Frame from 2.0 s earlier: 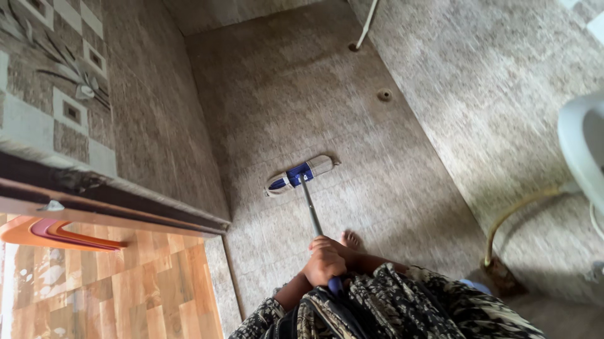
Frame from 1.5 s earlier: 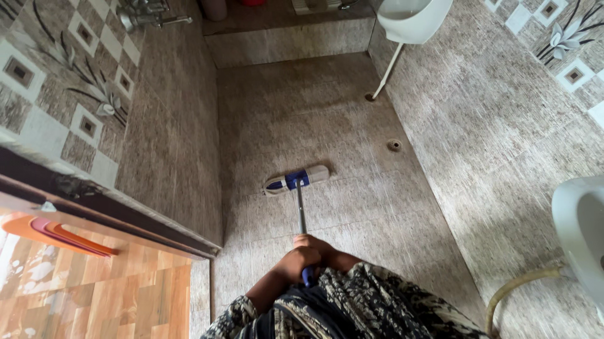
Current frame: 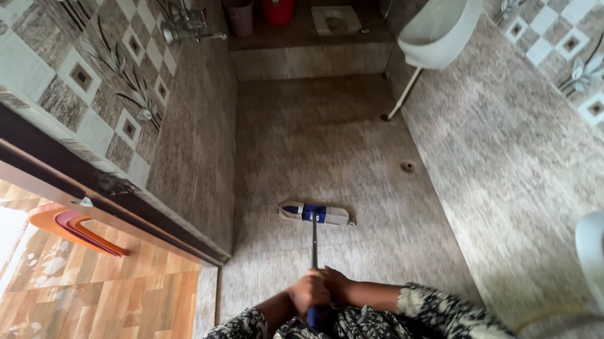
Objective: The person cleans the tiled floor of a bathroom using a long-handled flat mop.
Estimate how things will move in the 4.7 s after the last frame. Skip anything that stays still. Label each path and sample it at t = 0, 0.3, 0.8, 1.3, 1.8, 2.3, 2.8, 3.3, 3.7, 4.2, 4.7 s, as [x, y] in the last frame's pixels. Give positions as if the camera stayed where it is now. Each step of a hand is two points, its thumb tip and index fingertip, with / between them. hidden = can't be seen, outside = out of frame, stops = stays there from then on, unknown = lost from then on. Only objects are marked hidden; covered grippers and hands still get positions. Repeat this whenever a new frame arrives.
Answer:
long-handled flat mop with blue and white head: [314, 233] [318, 203] [298, 231] [295, 249] [309, 213] [310, 216] [294, 262] [299, 249] [314, 216] [305, 231] [279, 272]
left hand: [319, 313]/[320, 307] [320, 288]/[325, 281] [297, 299]/[293, 290] outside [325, 301]/[323, 292] [326, 295]/[322, 285] outside outside [330, 311]/[326, 298] [310, 338]/[314, 320] outside
right hand: [314, 294]/[310, 289] [318, 265]/[309, 251] [362, 323]/[368, 325] outside/[313, 300] [311, 281]/[308, 272] [309, 271]/[309, 265] [295, 325]/[290, 315] [302, 321]/[300, 312] [310, 288]/[310, 282] [300, 302]/[301, 296] [277, 338]/[273, 328]

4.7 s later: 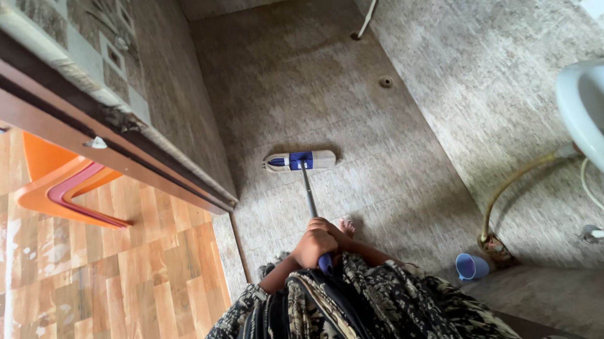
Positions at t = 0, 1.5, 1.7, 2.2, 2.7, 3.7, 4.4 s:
long-handled flat mop with blue and white head: [307, 183] [301, 169] [295, 180] [296, 166] [305, 140] [299, 181] [308, 149]
left hand: [334, 259]/[331, 255] [327, 242]/[326, 231] [322, 250]/[319, 246] [326, 232]/[323, 229] [334, 194]/[334, 185] [335, 250]/[331, 246] [347, 199]/[346, 194]
right hand: [318, 237]/[311, 232] [310, 217]/[305, 213] [302, 230]/[295, 221] [304, 216]/[297, 207] [312, 180]/[308, 175] [313, 232]/[311, 229] [319, 191]/[314, 188]

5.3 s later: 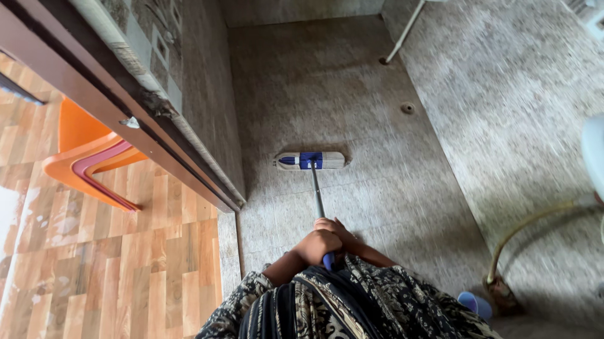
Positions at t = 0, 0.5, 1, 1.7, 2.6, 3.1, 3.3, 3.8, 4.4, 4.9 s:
long-handled flat mop with blue and white head: [316, 183] [318, 184] [328, 165] [318, 186] [330, 144] [331, 157] [328, 178] [329, 176] [351, 147] [346, 166]
left hand: [337, 254]/[333, 251] [339, 255]/[335, 249] [356, 208]/[350, 204] [337, 251]/[328, 247] [342, 204]/[341, 198] [349, 221]/[345, 210] [354, 243]/[344, 234] [364, 261]/[351, 255] [381, 231]/[373, 234] [370, 247]/[357, 251]
right hand: [318, 235]/[313, 226] [320, 244]/[322, 239] [325, 202]/[323, 193] [314, 230]/[309, 218] [321, 197]/[322, 191] [327, 207]/[326, 201] [327, 226]/[326, 218] [334, 250]/[333, 246] [345, 229]/[348, 229] [336, 235]/[335, 236]

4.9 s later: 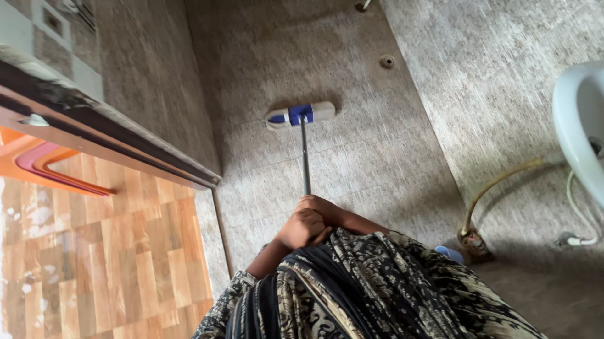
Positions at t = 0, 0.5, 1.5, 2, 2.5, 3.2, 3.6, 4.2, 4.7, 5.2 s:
long-handled flat mop with blue and white head: [304, 143] [297, 172] [325, 120] [311, 178] [322, 166] [351, 121] [341, 141] [336, 180] [363, 140] [374, 116]
left hand: [328, 228]/[316, 232] [319, 264]/[303, 262] [339, 211]/[331, 212] [320, 269]/[307, 271] [328, 261]/[319, 258] [364, 195]/[355, 198] [351, 215]/[341, 217] [334, 275]/[323, 266] [351, 220]/[348, 215] [367, 202]/[360, 200]
right hand: [299, 215]/[299, 215] [301, 236]/[294, 232] [311, 203]/[316, 202] [298, 249]/[300, 247] [307, 238]/[308, 238] [329, 186]/[332, 190] [322, 200]/[322, 202] [314, 242]/[312, 240] [334, 202]/[331, 197] [344, 185]/[344, 181]

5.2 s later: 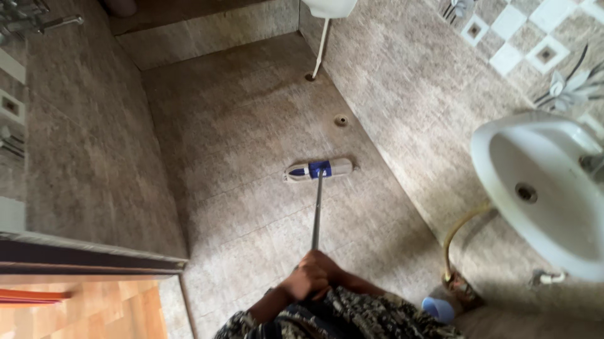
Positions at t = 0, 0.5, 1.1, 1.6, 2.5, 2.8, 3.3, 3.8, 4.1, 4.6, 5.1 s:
long-handled flat mop with blue and white head: [319, 197] [281, 230] [284, 231] [317, 185] [269, 208] [265, 213] [295, 174] [309, 157] [291, 153] [260, 157] [266, 149]
left hand: [324, 290]/[316, 289] [275, 320]/[266, 320] outside/[256, 336] [305, 274]/[297, 271] [243, 295]/[233, 293] [229, 305]/[218, 302] [255, 251]/[247, 247] [270, 230]/[260, 225] [257, 213]/[245, 208] [207, 208]/[200, 203] [205, 206]/[199, 196]
right hand: [301, 271]/[302, 266] [263, 301]/[262, 290] [262, 307]/[259, 296] [289, 255]/[286, 250] [237, 274]/[237, 261] [233, 277]/[231, 268] [253, 237]/[250, 234] [262, 220]/[261, 216] [257, 207]/[255, 201] [230, 209]/[233, 201] [222, 200]/[220, 202]

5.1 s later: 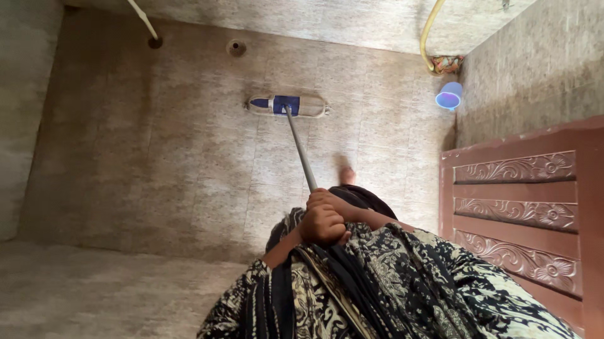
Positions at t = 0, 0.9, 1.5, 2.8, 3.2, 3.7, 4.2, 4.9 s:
long-handled flat mop with blue and white head: [296, 137] [275, 30] [228, 42] outside [246, 7] [245, 62] [288, 50] [368, 27]
left hand: [350, 231]/[331, 232] [307, 126]/[298, 127] [236, 118]/[225, 121] [245, 57]/[236, 50] [194, 64]/[186, 53] [163, 110]/[165, 106] [189, 94]/[192, 90] [279, 48]/[280, 42]
right hand: [313, 211]/[312, 214] [285, 132]/[280, 126] [232, 123]/[229, 120] [240, 64]/[246, 61] [217, 71]/[220, 65] [200, 94]/[204, 96] [228, 77]/[233, 78] [307, 61]/[310, 59]

